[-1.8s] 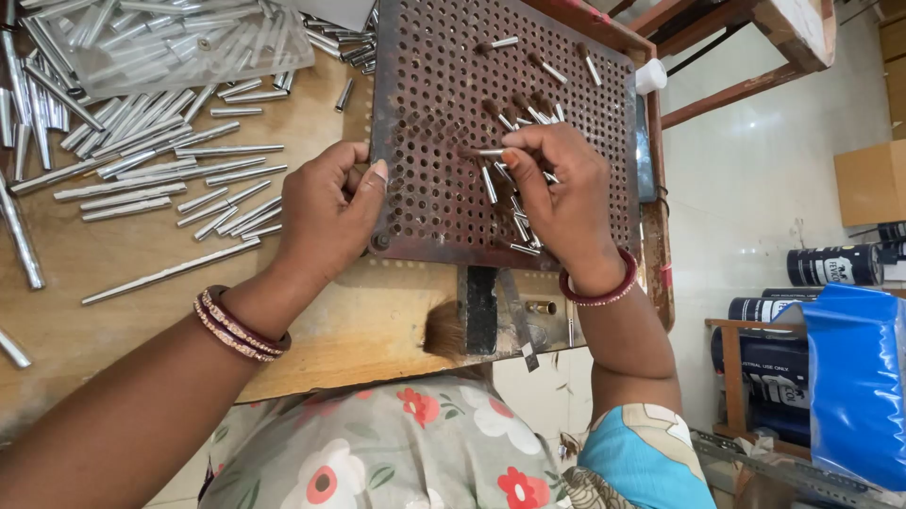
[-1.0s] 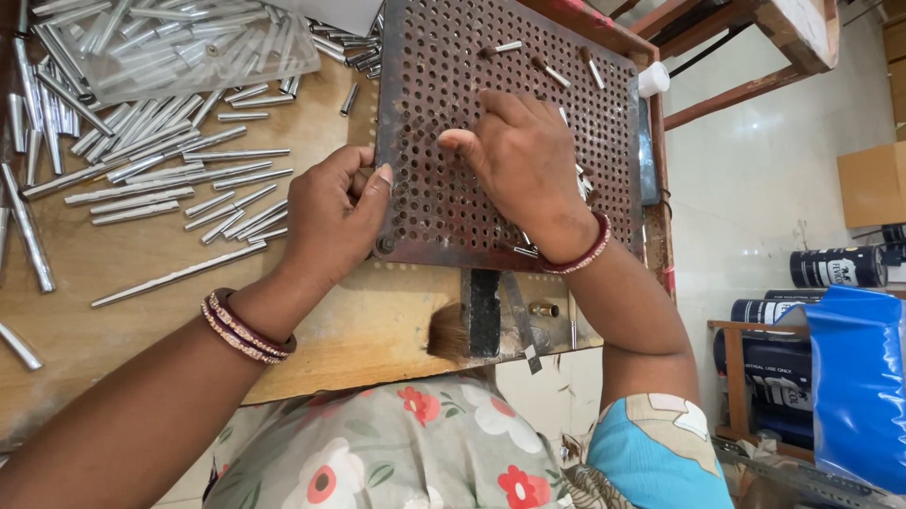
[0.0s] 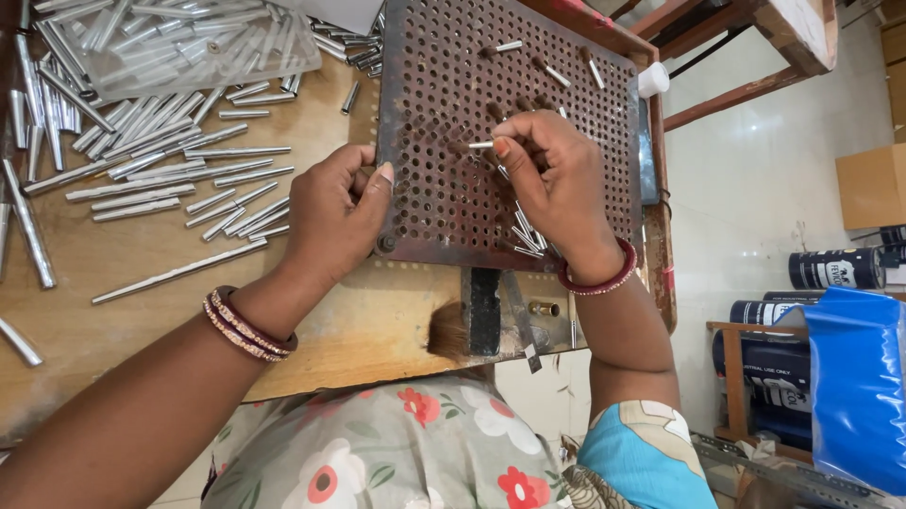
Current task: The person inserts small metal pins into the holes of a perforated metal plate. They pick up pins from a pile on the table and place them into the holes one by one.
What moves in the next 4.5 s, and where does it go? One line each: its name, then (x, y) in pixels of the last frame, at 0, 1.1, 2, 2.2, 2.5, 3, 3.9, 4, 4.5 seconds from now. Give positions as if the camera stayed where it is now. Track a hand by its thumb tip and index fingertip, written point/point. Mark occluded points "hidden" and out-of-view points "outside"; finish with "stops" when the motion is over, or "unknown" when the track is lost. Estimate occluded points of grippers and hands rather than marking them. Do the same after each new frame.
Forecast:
metal pin with brown bristles: hidden (521, 244) (499, 234) (497, 222) (472, 167) (437, 148) hidden hidden hidden
metal pin with brown bristles: hidden hidden hidden hidden (488, 203) (488, 203) (450, 152) (440, 143) hidden
right hand: (497, 138)/(504, 137) (526, 255)/(535, 243) (509, 248)/(518, 238) (505, 236)/(515, 224) (486, 162)/(493, 155) (448, 134)/(467, 131) (472, 140)/(480, 136) (460, 138)/(467, 128) (404, 129)/(451, 118)

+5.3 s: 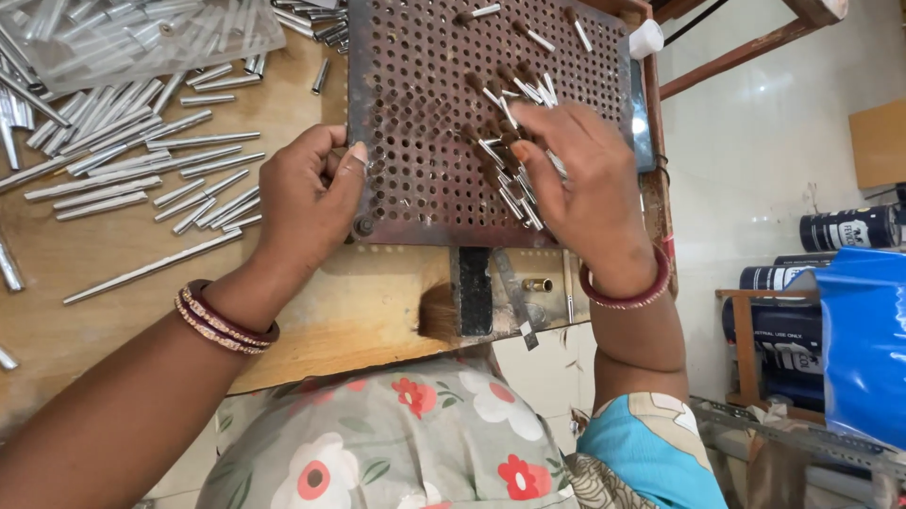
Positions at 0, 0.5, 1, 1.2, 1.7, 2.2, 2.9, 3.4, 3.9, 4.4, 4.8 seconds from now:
metal pin with brown bristles: hidden hidden (485, 170) (455, 158) (482, 138) (403, 211) hidden hidden hidden hidden hidden
metal pin with brown bristles: hidden hidden (469, 182) (429, 175) (429, 175) (429, 175) (430, 173) (431, 172) (390, 192) hidden hidden
right hand: (522, 150)/(513, 103) (518, 214)/(537, 201) (495, 175)/(504, 167) (466, 159)/(476, 152) (502, 145)/(507, 123) (426, 202)/(427, 187) (369, 226)/(420, 198) (466, 158)/(453, 153) (433, 191)/(439, 176) (390, 191)/(427, 166) (426, 214)/(439, 188)

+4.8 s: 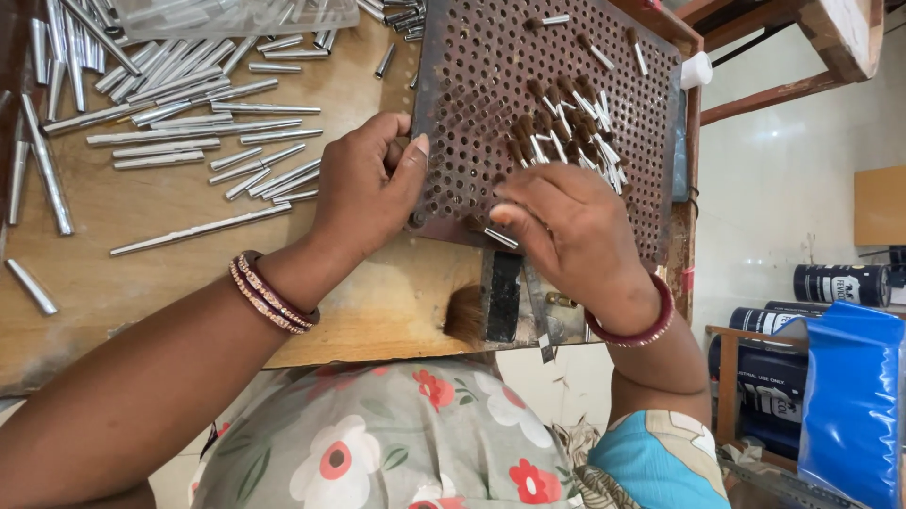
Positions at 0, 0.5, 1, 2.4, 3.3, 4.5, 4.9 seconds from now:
metal pin with brown bristles: (494, 235) (496, 187) (463, 186) hidden hidden hidden hidden
metal pin with brown bristles: hidden hidden hidden (516, 184) (466, 168) hidden hidden
metal pin with brown bristles: hidden hidden hidden hidden hidden (500, 189) (493, 145)
left hand: (424, 142)/(420, 141) (425, 142)/(421, 141) (423, 141)/(419, 140) (442, 156)/(423, 144) (424, 139)/(424, 136) stops
right hand: (491, 214)/(506, 191) (512, 178)/(521, 168) (480, 176)/(498, 166) (534, 197)/(540, 183) (482, 156)/(501, 152) (512, 204)/(521, 195) (509, 152)/(519, 147)

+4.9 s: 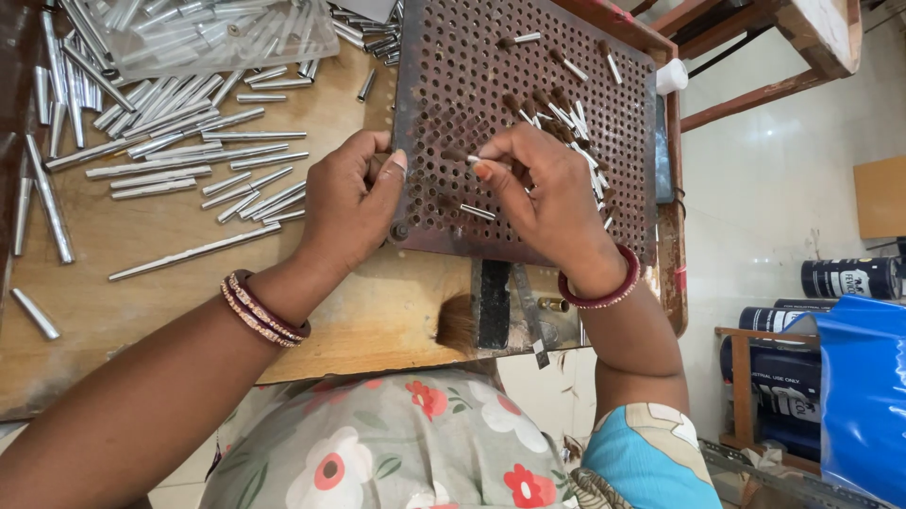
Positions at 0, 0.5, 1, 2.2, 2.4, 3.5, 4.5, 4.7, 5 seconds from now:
metal pin with brown bristles: (466, 157) (442, 161) hidden hidden hidden hidden hidden hidden hidden
metal pin with brown bristles: (471, 209) (471, 209) hidden (439, 147) hidden hidden hidden hidden hidden
right hand: (481, 163)/(491, 157) (458, 152)/(471, 144) (408, 165)/(457, 151) (455, 137)/(476, 135) (428, 129)/(467, 124) (510, 162)/(516, 159) (505, 123)/(519, 126) (530, 192)/(541, 183) (527, 192)/(536, 191)

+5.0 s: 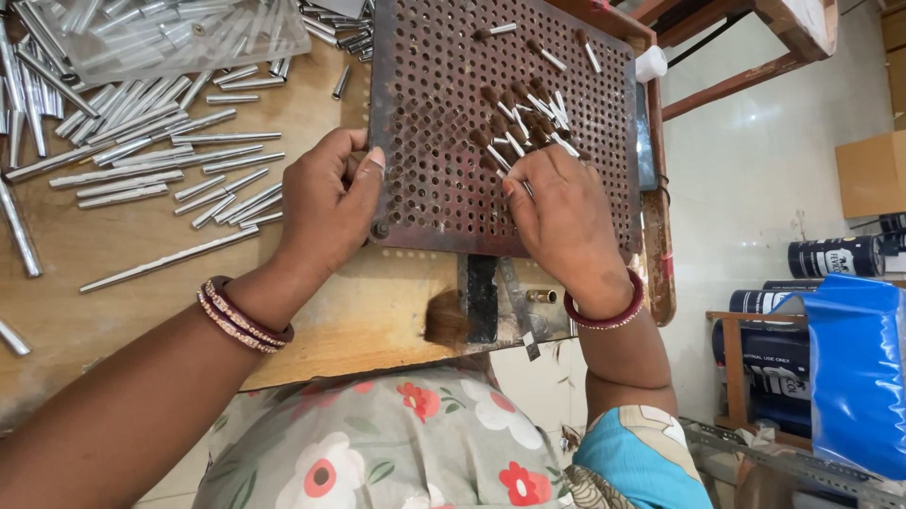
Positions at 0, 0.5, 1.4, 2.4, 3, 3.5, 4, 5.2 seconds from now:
metal pin with brown bristles: (500, 173) (449, 148) hidden hidden hidden hidden hidden hidden
metal pin with brown bristles: (494, 153) (492, 151) (488, 148) (465, 155) hidden hidden hidden hidden
metal pin with brown bristles: hidden hidden hidden hidden hidden hidden (493, 200) (455, 168)
right hand: (507, 187)/(516, 185) (468, 138)/(480, 135) (498, 163)/(510, 152) (483, 140)/(493, 142) (532, 159)/(538, 149) (540, 176)/(552, 170) (507, 204)/(516, 196) (474, 155)/(485, 150)

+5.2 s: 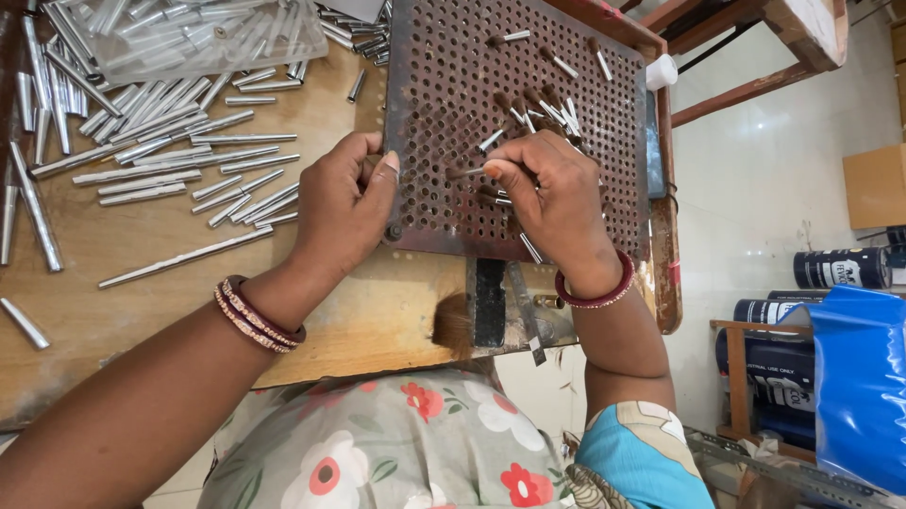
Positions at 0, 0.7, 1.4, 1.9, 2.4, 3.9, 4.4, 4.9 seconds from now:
metal pin with brown bristles: hidden (504, 194) (497, 162) hidden hidden hidden hidden hidden
metal pin with brown bristles: (498, 201) (498, 201) (498, 201) (498, 201) (521, 163) (474, 173) hidden hidden
right hand: (487, 160)/(497, 155) (516, 206)/(523, 192) (514, 160)/(521, 155) (473, 155)/(508, 149) (522, 172)/(532, 178) (479, 149)/(503, 159) (494, 139)/(480, 103) (502, 158)/(470, 99)

